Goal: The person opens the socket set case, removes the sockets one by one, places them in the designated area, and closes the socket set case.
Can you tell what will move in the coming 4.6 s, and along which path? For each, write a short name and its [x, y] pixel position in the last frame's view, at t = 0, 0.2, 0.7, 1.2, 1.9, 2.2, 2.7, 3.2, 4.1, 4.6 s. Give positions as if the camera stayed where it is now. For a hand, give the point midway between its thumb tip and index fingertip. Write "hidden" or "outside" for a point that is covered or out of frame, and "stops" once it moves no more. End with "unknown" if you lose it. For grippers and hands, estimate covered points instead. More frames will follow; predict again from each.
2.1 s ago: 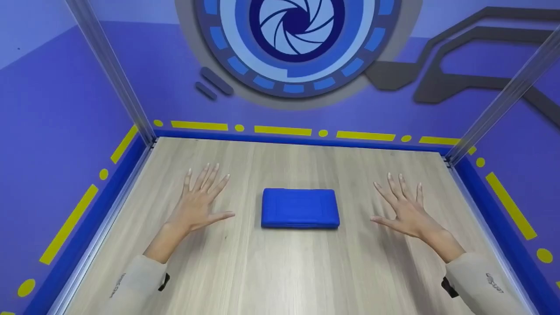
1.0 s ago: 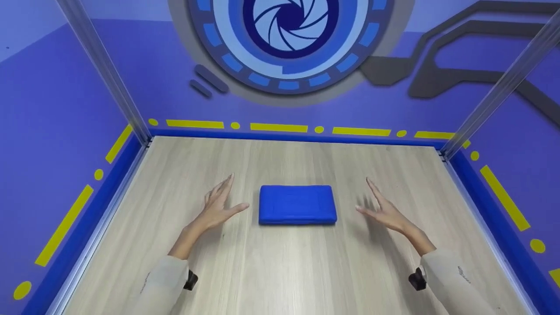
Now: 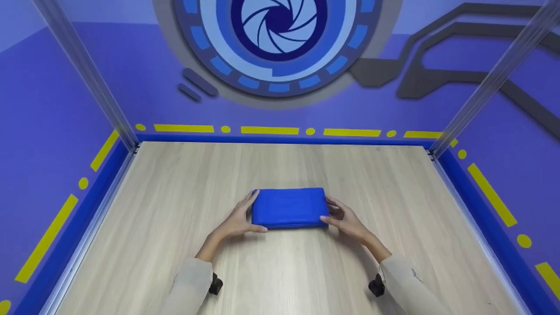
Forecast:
left hand: [266, 212] [267, 215] [267, 217] [267, 225] [269, 218] [274, 223] [273, 219] stops
right hand: [327, 209] [326, 211] [327, 214] [328, 220] [326, 217] [327, 216] [331, 211] [314, 229] [298, 226] [299, 229]

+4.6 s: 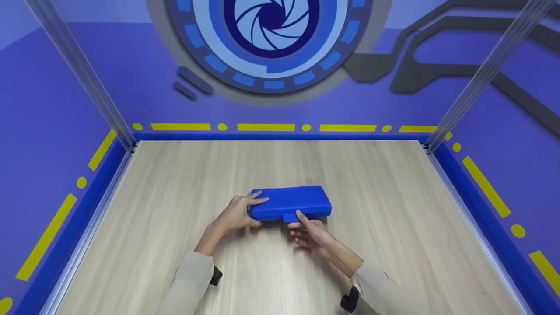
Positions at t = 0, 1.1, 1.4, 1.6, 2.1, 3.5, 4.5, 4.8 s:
right hand: [296, 223] [326, 209] [325, 214] [325, 216] [327, 218] [327, 178] [321, 202] [325, 210]

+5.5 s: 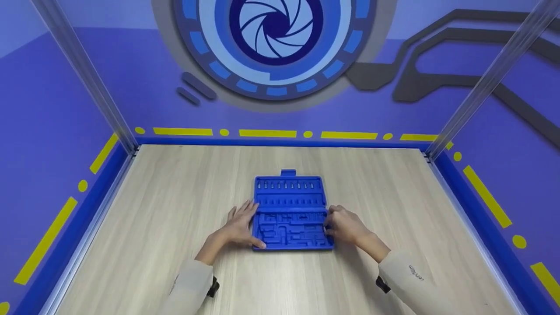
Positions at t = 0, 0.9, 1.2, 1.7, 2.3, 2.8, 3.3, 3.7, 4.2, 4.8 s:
small metal bit socket: hidden hidden hidden [318, 219] [321, 218] [331, 206] [337, 205] [340, 208] [338, 212] [338, 214]
right hand: [329, 233] [327, 234] [326, 235] [321, 222] [323, 220] [331, 208] [341, 205] [343, 210] [340, 214] [339, 215]

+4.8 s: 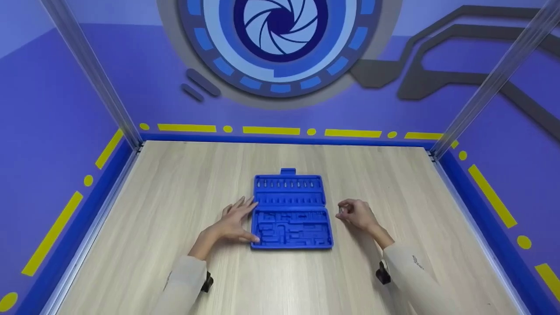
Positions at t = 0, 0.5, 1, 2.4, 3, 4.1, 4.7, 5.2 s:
small metal bit socket: [259, 184] [259, 184] [259, 184] [259, 184] [259, 188] [260, 185] [265, 186] [282, 188]
right hand: [341, 213] [342, 213] [342, 204] [267, 191] [262, 194] [262, 193] [268, 190] [286, 189]

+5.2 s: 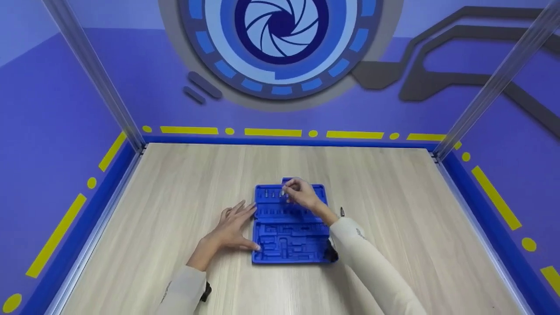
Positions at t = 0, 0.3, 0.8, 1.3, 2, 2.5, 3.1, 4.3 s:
small metal bit socket: [283, 191] [301, 190] [321, 191] [336, 193] [348, 207] [351, 211] [347, 212] hidden
right hand: [287, 191] [304, 191] [324, 192] [339, 197] [352, 209] [353, 214] [349, 214] [296, 199]

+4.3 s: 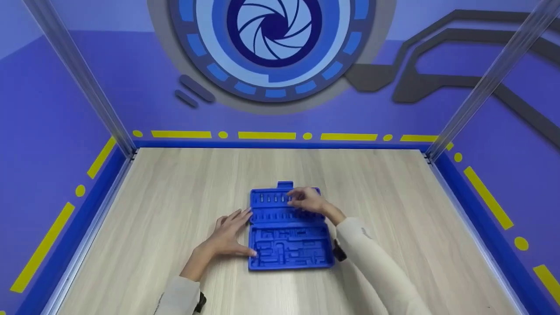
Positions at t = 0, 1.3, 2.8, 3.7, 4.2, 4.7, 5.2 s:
small metal bit socket: [263, 199] [261, 196] [263, 195] [292, 192] [313, 202] [338, 210] [348, 213]
right hand: [291, 202] [265, 199] [267, 193] [293, 192] [315, 205] [340, 214] [349, 216]

